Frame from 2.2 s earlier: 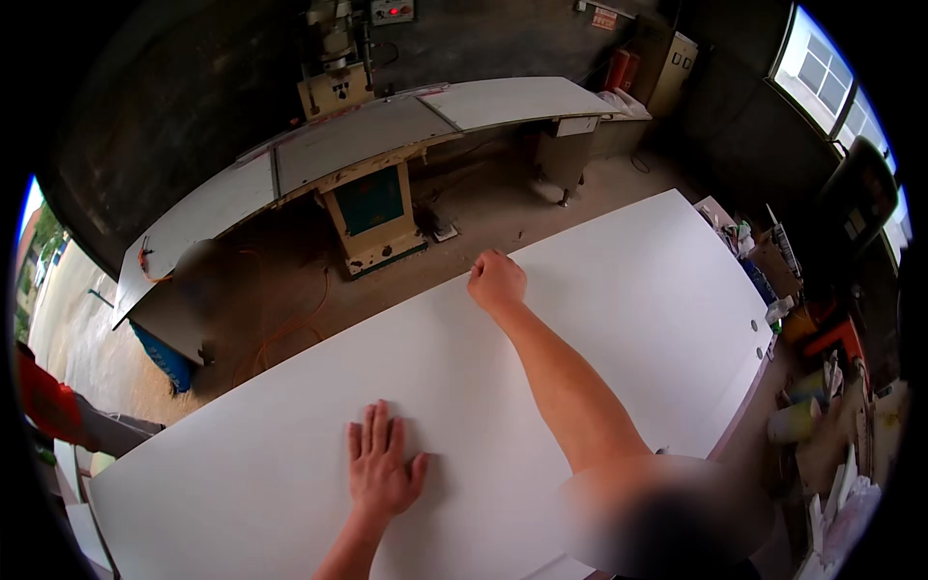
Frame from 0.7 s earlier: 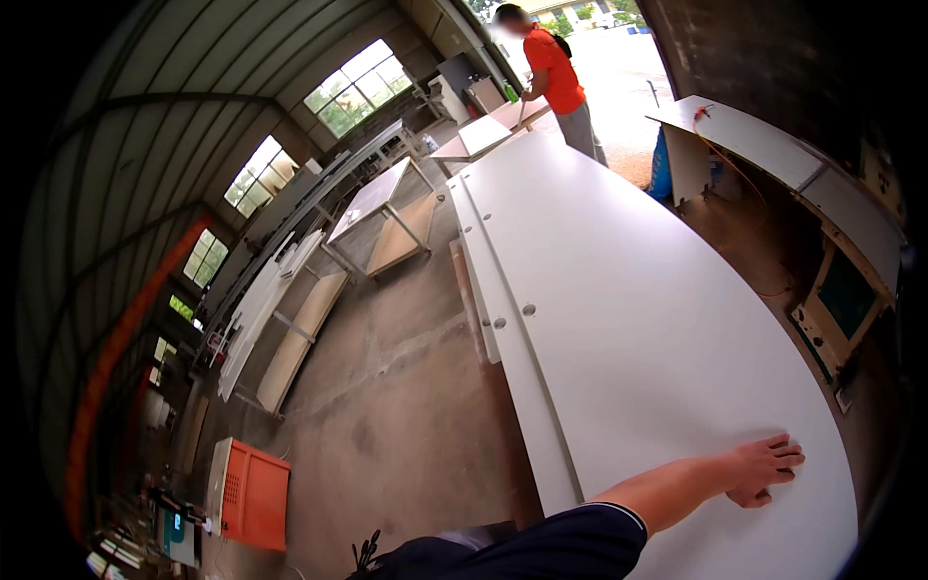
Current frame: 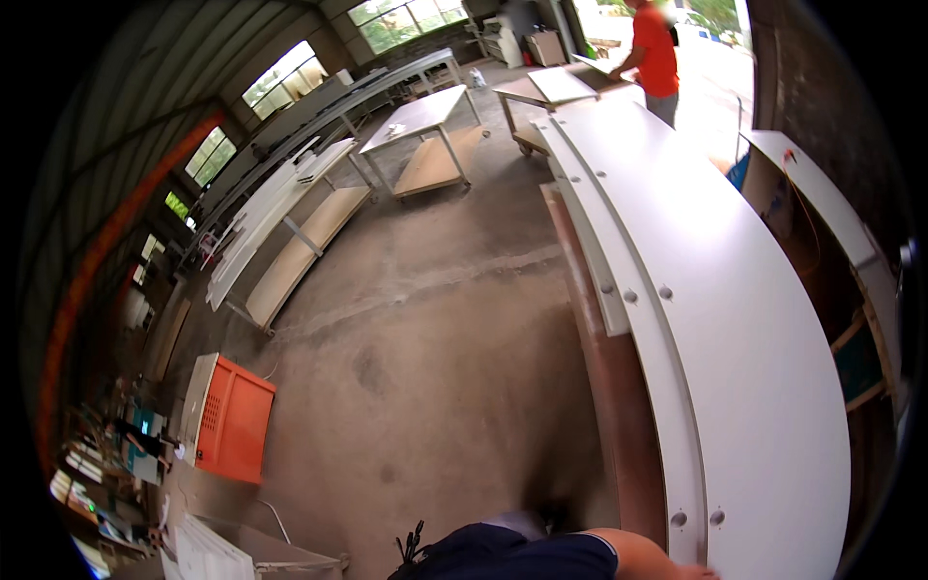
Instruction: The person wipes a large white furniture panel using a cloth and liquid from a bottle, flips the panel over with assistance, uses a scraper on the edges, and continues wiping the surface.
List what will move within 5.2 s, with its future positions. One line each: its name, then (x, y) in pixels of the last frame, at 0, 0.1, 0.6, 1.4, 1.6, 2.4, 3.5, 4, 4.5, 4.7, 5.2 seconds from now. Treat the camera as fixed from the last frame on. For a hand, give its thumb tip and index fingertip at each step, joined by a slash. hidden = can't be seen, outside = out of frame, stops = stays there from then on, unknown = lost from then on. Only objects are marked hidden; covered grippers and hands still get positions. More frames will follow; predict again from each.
left hand: outside outside (423, 533)/(420, 527) (408, 510)/(410, 503) (382, 487)/(383, 485) (358, 412)/(360, 415) (335, 313)/(337, 316) (254, 195)/(260, 185) (323, 250)/(331, 250) (336, 263)/(344, 263) (346, 262)/(354, 266)
right hand: (771, 570)/(778, 567) (766, 573)/(774, 570) (750, 565)/(760, 562) (621, 546)/(636, 536) (532, 524)/(543, 509) (476, 310)/(484, 310) (448, 284)/(452, 292) (452, 305)/(459, 316) (463, 314)/(463, 327) (468, 311)/(467, 320) (460, 309)/(461, 318)

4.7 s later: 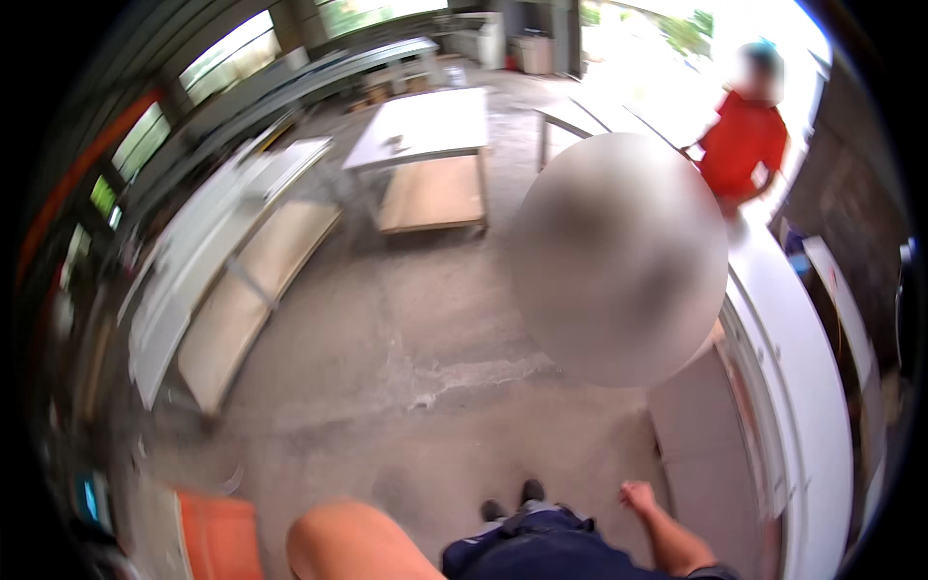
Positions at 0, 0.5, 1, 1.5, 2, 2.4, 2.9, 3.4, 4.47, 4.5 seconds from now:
left hand: (503, 507)/(503, 495) (531, 508)/(530, 502) (568, 569)/(593, 549) (441, 447)/(438, 450) (372, 365)/(379, 366) (344, 299)/(348, 302) (320, 260)/(320, 266) (290, 222)/(292, 225) (276, 205)/(280, 213) (276, 205)/(280, 212)
right hand: (624, 485)/(623, 495) (606, 478)/(605, 486) (599, 477)/(598, 483) (600, 449)/(602, 455) (715, 420)/(735, 427) (495, 335)/(502, 337) (409, 248)/(416, 253) (389, 214)/(396, 218) (359, 140)/(362, 143) (360, 141)/(363, 143)

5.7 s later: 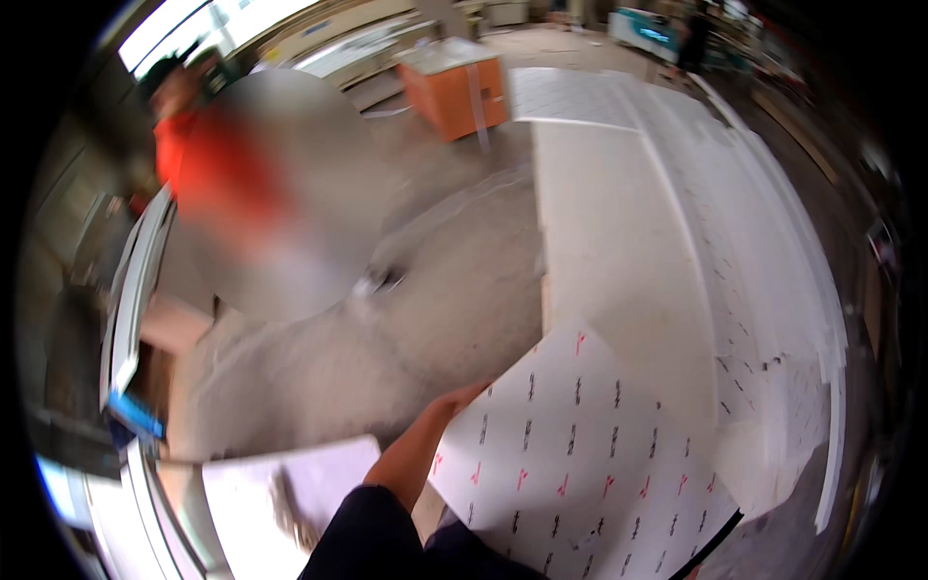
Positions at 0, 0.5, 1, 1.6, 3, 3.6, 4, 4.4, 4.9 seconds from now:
film-covered panel stack with black edge: (580, 461) (605, 439) (629, 403) (628, 388) (678, 365) (716, 332) (696, 373) (697, 363) (690, 377)
left hand: (503, 380)/(512, 387) (493, 476)/(486, 464) (567, 523)/(562, 516) (514, 537)/(516, 522) outside (720, 408)/(692, 437) (727, 411)/(695, 452) (738, 390)/(715, 436) (746, 368)/(732, 376)
right hand: (698, 513)/(684, 502) (731, 348)/(707, 350) (651, 270)/(635, 290) (664, 265)/(649, 284) (702, 252)/(690, 273) (691, 278)/(673, 291) (737, 249)/(707, 224) (684, 190)/(672, 185) (641, 231)/(622, 247)

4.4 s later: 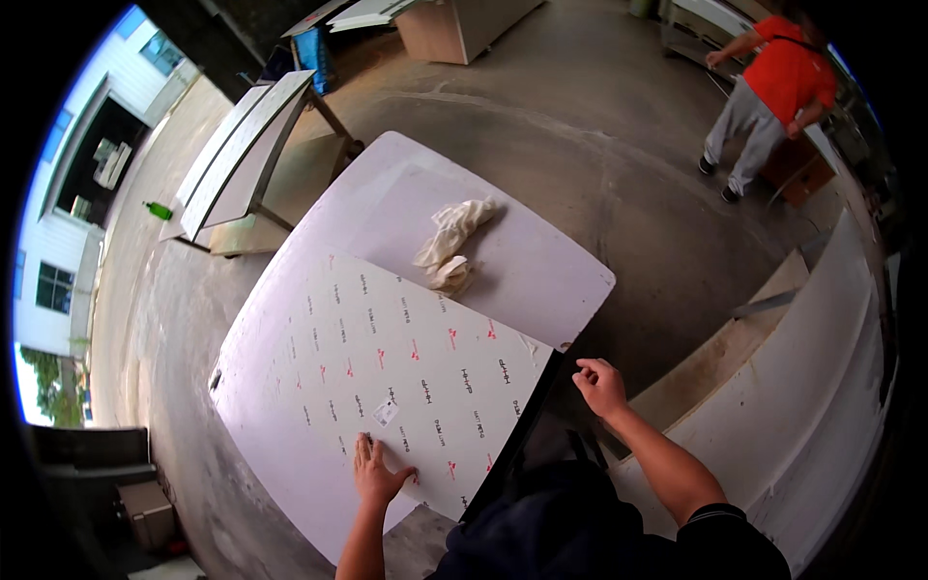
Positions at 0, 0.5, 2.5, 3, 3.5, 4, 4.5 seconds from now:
film-covered panel stack with black edge: (406, 384) (221, 385) hidden hidden hidden hidden hidden
left hand: (413, 471)/(373, 445) (441, 491)/(442, 490) (614, 167)/(606, 158) (597, 104)/(589, 103) (573, 91)/(567, 96) (577, 38)/(573, 42) (558, 79)/(559, 84)
right hand: (576, 376)/(579, 365) (520, 343)/(513, 340) (697, 236)/(692, 231) (665, 176)/(667, 184) (651, 92)/(653, 98) (653, 133)/(654, 136) (630, 42)/(629, 42)

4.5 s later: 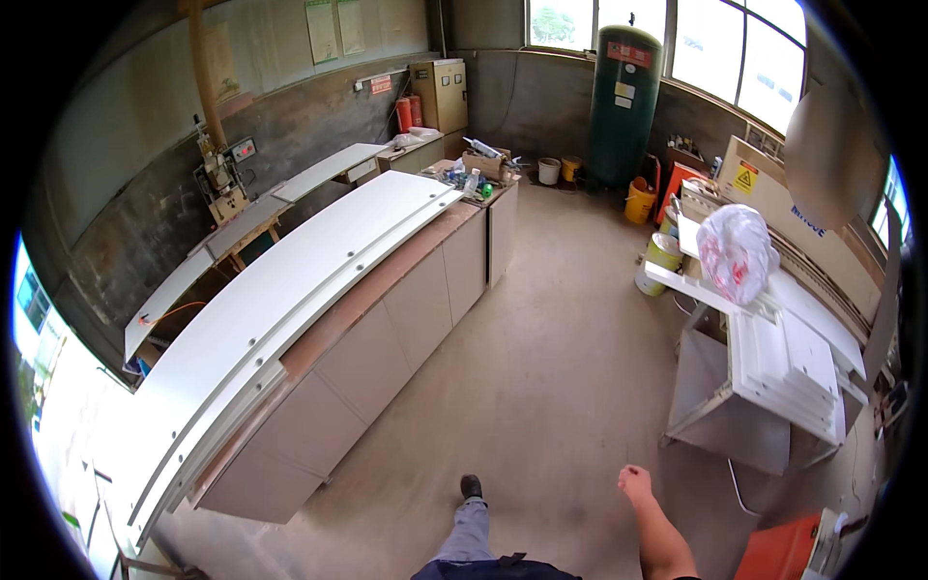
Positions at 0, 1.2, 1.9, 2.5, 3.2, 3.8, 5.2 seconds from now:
left hand: outside (408, 281)/(405, 289) (472, 143)/(468, 129) (467, 146)/(463, 141) unknown
right hand: (623, 475)/(620, 478) (503, 250)/(501, 251) (446, 307)/(443, 312) (426, 376)/(423, 378) (252, 534)/(253, 535) outside unknown

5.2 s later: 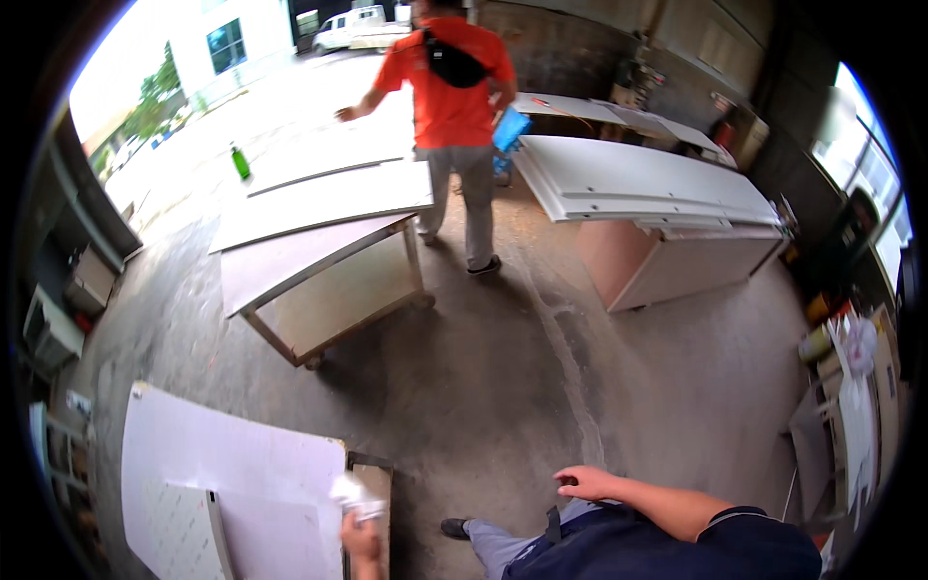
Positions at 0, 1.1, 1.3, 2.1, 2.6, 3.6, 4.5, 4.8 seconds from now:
white cloth: (357, 497) (752, 325) (780, 298) (792, 246) (808, 225) (802, 189) (808, 190) (807, 195)
left hand: (368, 518)/(364, 512) (744, 348)/(738, 342) (773, 318)/(769, 327) (779, 252)/(777, 262) (779, 219)/(775, 216) (797, 211)/(793, 203) (803, 216)/(798, 214) (802, 217)/(797, 213)
right hand: (562, 492)/(558, 475) (751, 354)/(758, 331) (764, 330)/(768, 312) (784, 257)/(782, 252) (805, 234)/(805, 236) (799, 201)/(798, 200) (807, 208)/(804, 202) (804, 210)/(800, 203)

